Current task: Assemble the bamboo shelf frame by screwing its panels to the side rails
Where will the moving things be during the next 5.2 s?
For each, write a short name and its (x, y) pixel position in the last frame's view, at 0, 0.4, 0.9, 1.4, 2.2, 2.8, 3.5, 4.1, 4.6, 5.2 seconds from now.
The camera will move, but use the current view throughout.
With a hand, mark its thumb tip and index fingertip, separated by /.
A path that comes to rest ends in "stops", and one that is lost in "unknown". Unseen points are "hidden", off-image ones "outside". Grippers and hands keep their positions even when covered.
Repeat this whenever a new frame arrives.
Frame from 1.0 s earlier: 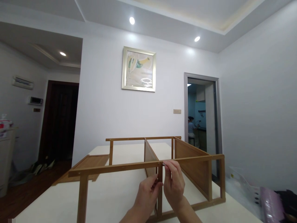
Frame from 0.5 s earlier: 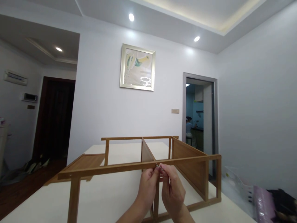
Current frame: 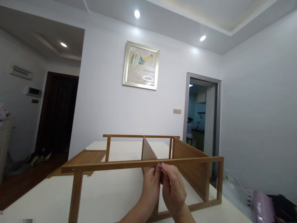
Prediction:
right hand: (165, 173)/(162, 166) (166, 173)/(162, 166) (166, 172)/(164, 165) (160, 178)/(155, 173) (164, 175)/(159, 169) (163, 173)/(158, 168) (165, 175)/(159, 168) (164, 174)/(158, 168) (160, 175)/(159, 168) (161, 170)/(159, 175)

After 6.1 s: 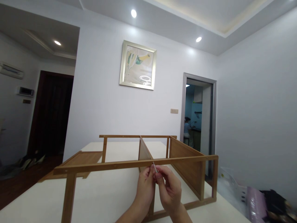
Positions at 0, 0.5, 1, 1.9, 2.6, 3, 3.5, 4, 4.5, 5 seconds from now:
left hand: (157, 165)/(160, 172) (155, 164)/(160, 169) (157, 165)/(159, 173) (151, 173)/(150, 173) (155, 173)/(151, 171) (152, 172)/(151, 173) (148, 170)/(152, 172) (151, 166)/(152, 170) (150, 166)/(152, 170) (146, 164)/(150, 160)

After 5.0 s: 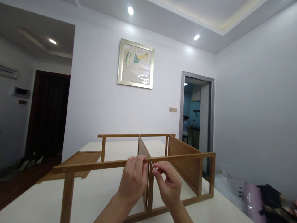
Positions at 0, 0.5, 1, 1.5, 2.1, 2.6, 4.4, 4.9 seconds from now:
bamboo shelf frame: (144, 161) (144, 161) (144, 161) (144, 161) (144, 162) (142, 169) (149, 147) (148, 146)
left hand: (144, 163)/(148, 158) (144, 163)/(148, 159) (144, 163)/(148, 160) (144, 163)/(149, 159) (143, 163)/(148, 160) (142, 161)/(146, 158) (145, 147)/(149, 145) (143, 138)/(143, 140)
right hand: (155, 171)/(155, 166) (156, 171)/(157, 168) (156, 171)/(156, 171) (156, 171)/(156, 173) (155, 172)/(151, 168) (158, 175)/(154, 171) unknown

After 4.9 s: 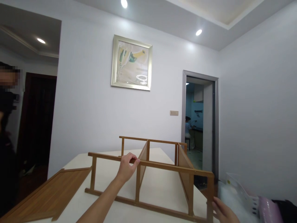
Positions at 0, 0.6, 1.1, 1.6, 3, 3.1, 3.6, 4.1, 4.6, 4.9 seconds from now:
bamboo shelf frame: (144, 168) (134, 176) (139, 177) (149, 171) (136, 181) (134, 181) (130, 181) (130, 183) (144, 189) (148, 188)
left hand: (138, 159)/(137, 161) outside outside outside unknown
right hand: (211, 199)/(209, 197) (195, 222)/(195, 222) outside (178, 212)/(176, 214) outside outside outside (167, 221)/(163, 215) (181, 211)/(181, 200) (179, 213)/(179, 199)

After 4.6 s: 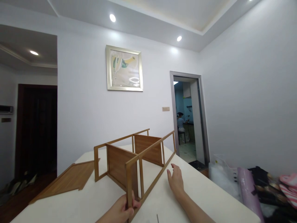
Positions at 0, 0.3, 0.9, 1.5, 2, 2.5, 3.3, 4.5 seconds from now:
bamboo shelf frame: (143, 155) (146, 157) (140, 160) (140, 164) stops
left hand: (133, 213)/(135, 205) (110, 216)/(114, 209) (78, 215)/(83, 206) (85, 174)/(76, 173) (142, 198)/(143, 194) (143, 200)/(148, 199) (143, 200)/(146, 200) (142, 199)/(146, 196)
right hand: (170, 169)/(170, 164) (169, 171)/(169, 165) (162, 179)/(160, 180) (162, 190)/(159, 192) (157, 190)/(152, 192) (155, 196)/(149, 200) (153, 207)/(149, 209) outside

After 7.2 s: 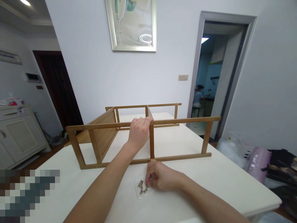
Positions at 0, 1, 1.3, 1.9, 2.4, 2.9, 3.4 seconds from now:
small metal screw: (148, 186) (156, 152) (157, 149) (161, 135) (162, 127) (158, 127) (154, 127)
right hand: (151, 183)/(146, 185) (155, 155)/(152, 151) (155, 149)/(153, 149) (160, 136)/(157, 134) (162, 128)/(160, 126) (158, 129)/(157, 127) (157, 129)/(154, 128)

